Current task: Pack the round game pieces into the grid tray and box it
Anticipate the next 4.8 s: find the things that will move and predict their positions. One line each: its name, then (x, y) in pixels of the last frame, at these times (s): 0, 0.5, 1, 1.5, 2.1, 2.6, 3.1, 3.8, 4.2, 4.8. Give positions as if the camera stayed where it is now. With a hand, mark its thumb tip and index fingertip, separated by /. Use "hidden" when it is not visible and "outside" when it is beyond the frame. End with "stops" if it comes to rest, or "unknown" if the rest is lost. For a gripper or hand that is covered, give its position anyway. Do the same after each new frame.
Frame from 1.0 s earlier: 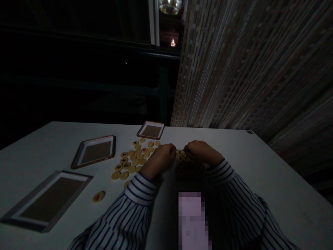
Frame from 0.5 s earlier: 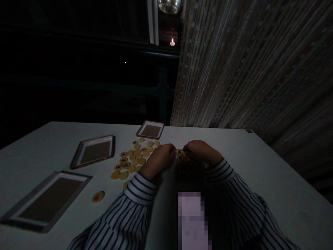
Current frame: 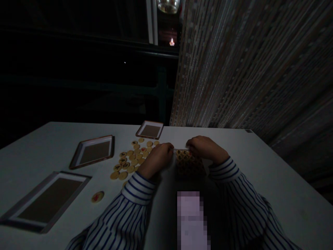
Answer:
round wooden game piece with dark character: hidden hidden hidden hidden hidden (162, 141) (167, 140) (174, 143) (178, 144) (178, 144)
left hand: (172, 150)/(175, 150) (158, 138)/(160, 137) (141, 138)/(142, 137) (144, 143)/(145, 141) (144, 143)/(146, 141) (148, 139)/(151, 137) (162, 138)/(166, 138) (172, 142)/(174, 142) (176, 143)/(180, 143) (178, 146)/(178, 141)
right hand: (191, 147)/(188, 147) (188, 140)/(187, 141) (177, 145)/(176, 142) (161, 147)/(160, 144) (161, 148)/(158, 143) (163, 143)/(161, 136) (167, 143)/(165, 134) (175, 148)/(174, 141) (179, 150)/(176, 143) (179, 149)/(178, 142)

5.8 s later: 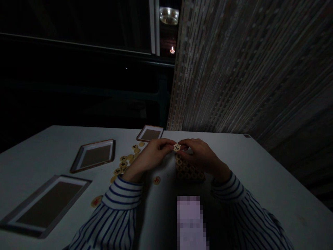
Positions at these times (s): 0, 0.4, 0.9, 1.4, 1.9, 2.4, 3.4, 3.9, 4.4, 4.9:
round wooden game piece with dark character: (177, 148) (177, 148) (177, 148) (178, 148) (180, 147) (187, 145) hidden hidden hidden hidden
left hand: (176, 146)/(179, 145) (177, 147)/(180, 145) (176, 147)/(178, 145) (177, 147)/(178, 146) (178, 147)/(179, 145) (177, 147)/(178, 145) (175, 153)/(177, 152) stops
right hand: (178, 153)/(178, 146) (179, 154)/(178, 146) (179, 154)/(178, 147) (180, 154)/(179, 147) (181, 153)/(179, 145) (188, 149)/(187, 142) (193, 157)/(193, 156) (193, 157)/(194, 158) (193, 156)/(191, 157) (193, 156)/(191, 157)

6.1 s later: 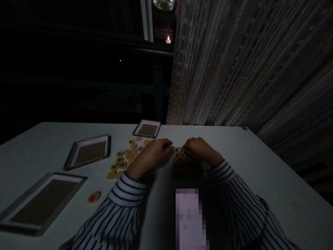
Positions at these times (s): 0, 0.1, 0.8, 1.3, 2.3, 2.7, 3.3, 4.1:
left hand: (172, 147)/(173, 144) (172, 147)/(174, 145) (172, 147)/(174, 145) (173, 147)/(174, 146) (172, 147)/(173, 146) (173, 147)/(173, 146) (174, 163)/(174, 155) (177, 181)/(178, 170)
right hand: (185, 150)/(185, 150) (185, 150)/(185, 150) (183, 150)/(183, 150) (186, 149)/(184, 148) (193, 153)/(191, 154) (193, 149)/(192, 149) (207, 161)/(202, 153) (204, 169)/(196, 160)

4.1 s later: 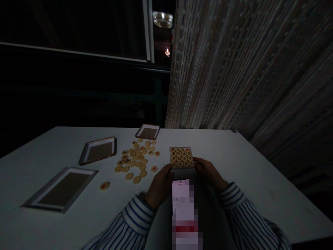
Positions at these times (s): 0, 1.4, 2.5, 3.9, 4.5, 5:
left hand: (173, 173)/(174, 165) (165, 170)/(169, 166) (118, 161)/(121, 158) (115, 164)/(120, 159) (114, 163)/(118, 157) (116, 158)/(122, 156)
right hand: (196, 163)/(189, 157) (197, 158)/(194, 157) (146, 149)/(146, 151) (125, 165)/(131, 161) (125, 162)/(130, 160) (122, 161)/(126, 158)

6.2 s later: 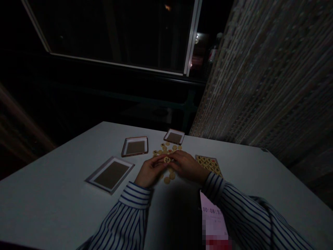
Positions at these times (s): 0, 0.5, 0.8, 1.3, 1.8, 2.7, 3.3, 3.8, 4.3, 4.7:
round wooden game piece with dark character: (166, 160) (173, 161) (179, 160) (191, 152) (201, 150) (214, 145) stops
left hand: (170, 164)/(168, 156) (174, 166)/(174, 159) (179, 164)/(180, 158) (191, 156)/(192, 150) (201, 154)/(202, 147) (215, 148)/(217, 142) (217, 149)/(218, 146) (218, 147)/(220, 147) (218, 145)/(217, 144) (217, 145)/(217, 145)
right hand: (170, 164)/(165, 157) (179, 166)/(176, 159) (191, 159)/(187, 155) (202, 155)/(197, 152) (210, 152)/(206, 149) (220, 146)/(218, 144) stops

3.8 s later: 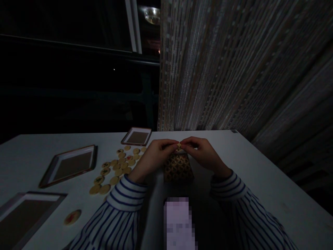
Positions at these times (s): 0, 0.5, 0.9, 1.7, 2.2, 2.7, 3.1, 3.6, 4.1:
left hand: (179, 146)/(183, 145) (178, 144)/(179, 141) stops

